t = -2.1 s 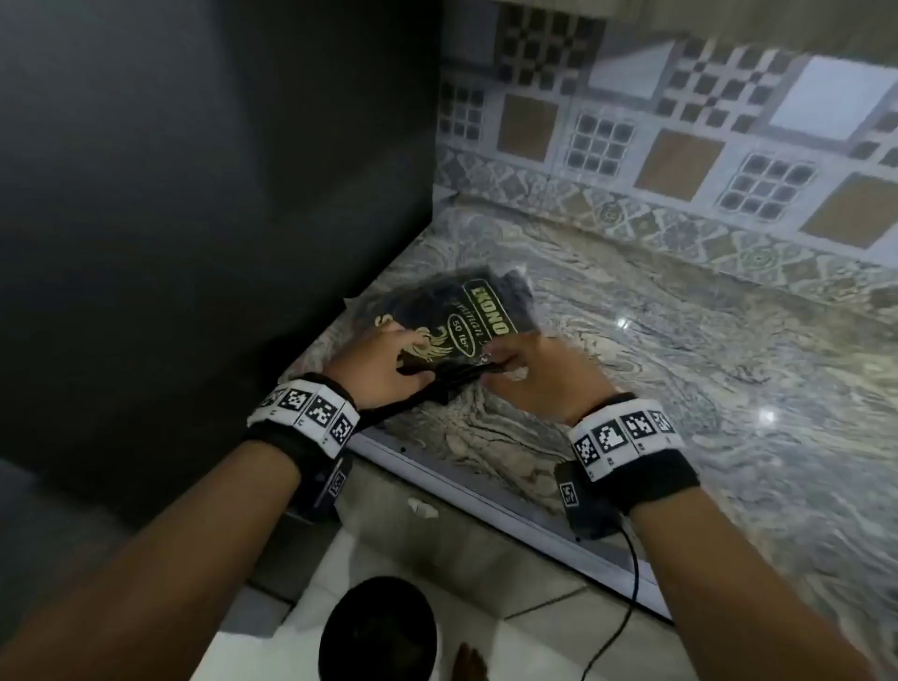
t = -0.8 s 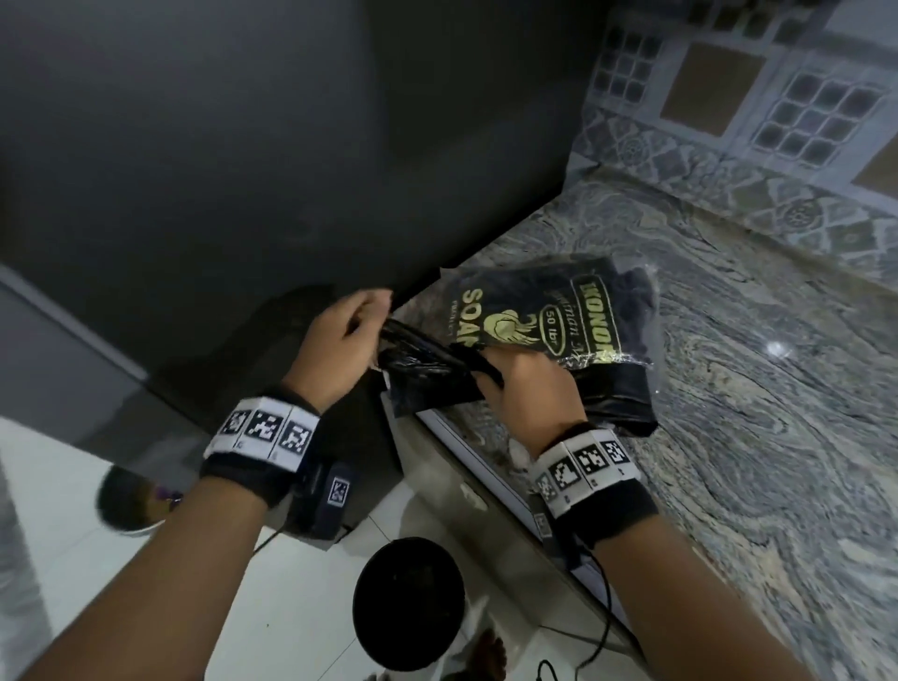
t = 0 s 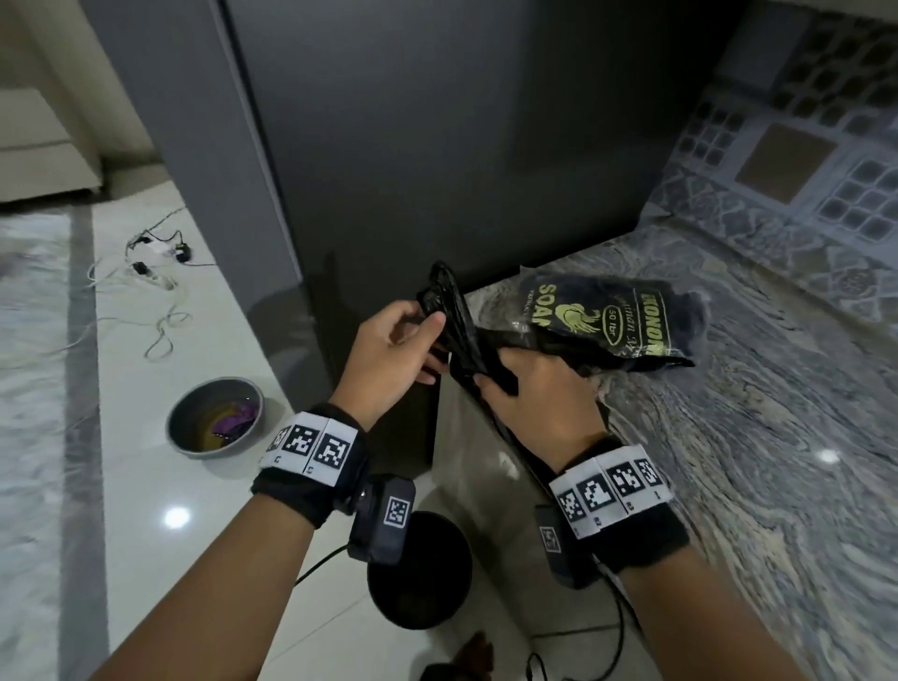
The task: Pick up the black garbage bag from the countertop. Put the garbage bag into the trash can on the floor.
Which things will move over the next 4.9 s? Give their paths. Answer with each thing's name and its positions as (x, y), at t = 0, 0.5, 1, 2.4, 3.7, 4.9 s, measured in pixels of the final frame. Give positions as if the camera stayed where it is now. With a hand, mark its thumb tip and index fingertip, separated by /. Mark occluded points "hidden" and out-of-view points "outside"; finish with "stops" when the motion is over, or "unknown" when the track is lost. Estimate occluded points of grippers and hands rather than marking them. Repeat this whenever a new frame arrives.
black garbage bag: (470, 351) (363, 497) (351, 506) (399, 522) (397, 570) (409, 578)
left hand: (441, 316)/(443, 322) (310, 425)/(316, 422) (261, 470)/(262, 463) (355, 561)/(355, 550) (349, 611)/(347, 602) (364, 585)/(362, 583)
right hand: (479, 374)/(489, 375) (341, 433)/(350, 427) (403, 440)/(412, 441) (444, 493)/(453, 496) (460, 566)/(452, 563) (455, 574)/(446, 568)

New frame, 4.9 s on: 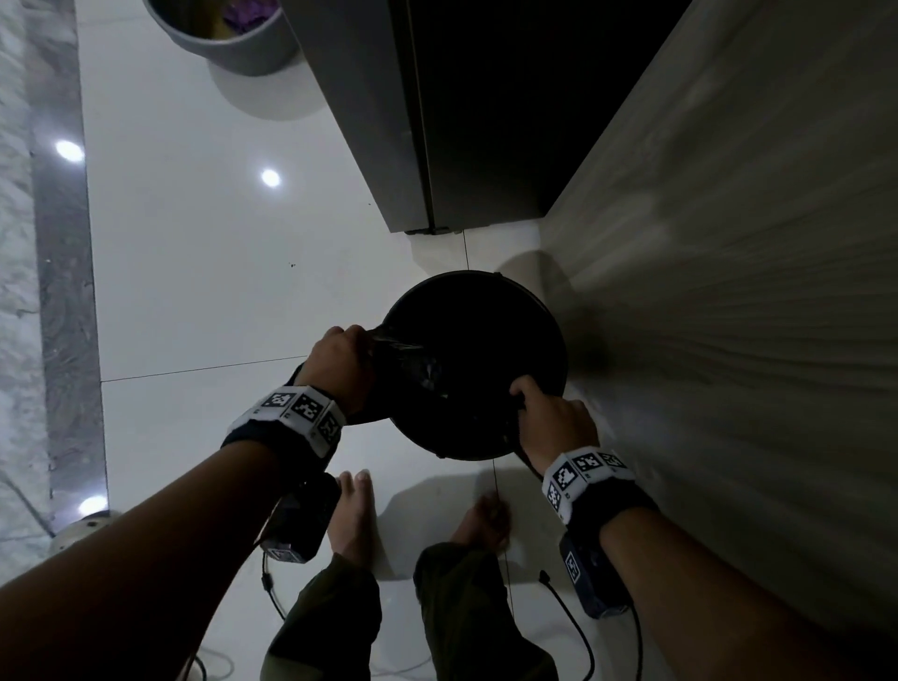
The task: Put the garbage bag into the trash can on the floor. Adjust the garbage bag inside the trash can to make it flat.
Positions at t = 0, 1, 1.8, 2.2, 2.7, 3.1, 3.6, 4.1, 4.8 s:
black garbage bag: (442, 379) (453, 316) (463, 341) (469, 363) (470, 368) (465, 365) (467, 379) (464, 371) (458, 367)
left hand: (362, 358)/(363, 350) (400, 317)/(375, 271) (410, 341)/(396, 340) (388, 385)/(381, 352) (380, 406)/(385, 389) (393, 420)/(397, 412) (376, 463)/(392, 472) (374, 447)/(383, 445) (449, 428)/(445, 396)
right hand: (526, 410)/(513, 392) (526, 299)/(537, 281) (531, 297)/(540, 331) (559, 374)/(556, 359) (557, 418)/(543, 404) (539, 422)/(540, 415) (539, 453)/(535, 451) (576, 421)/(568, 417) (465, 364)/(461, 350)

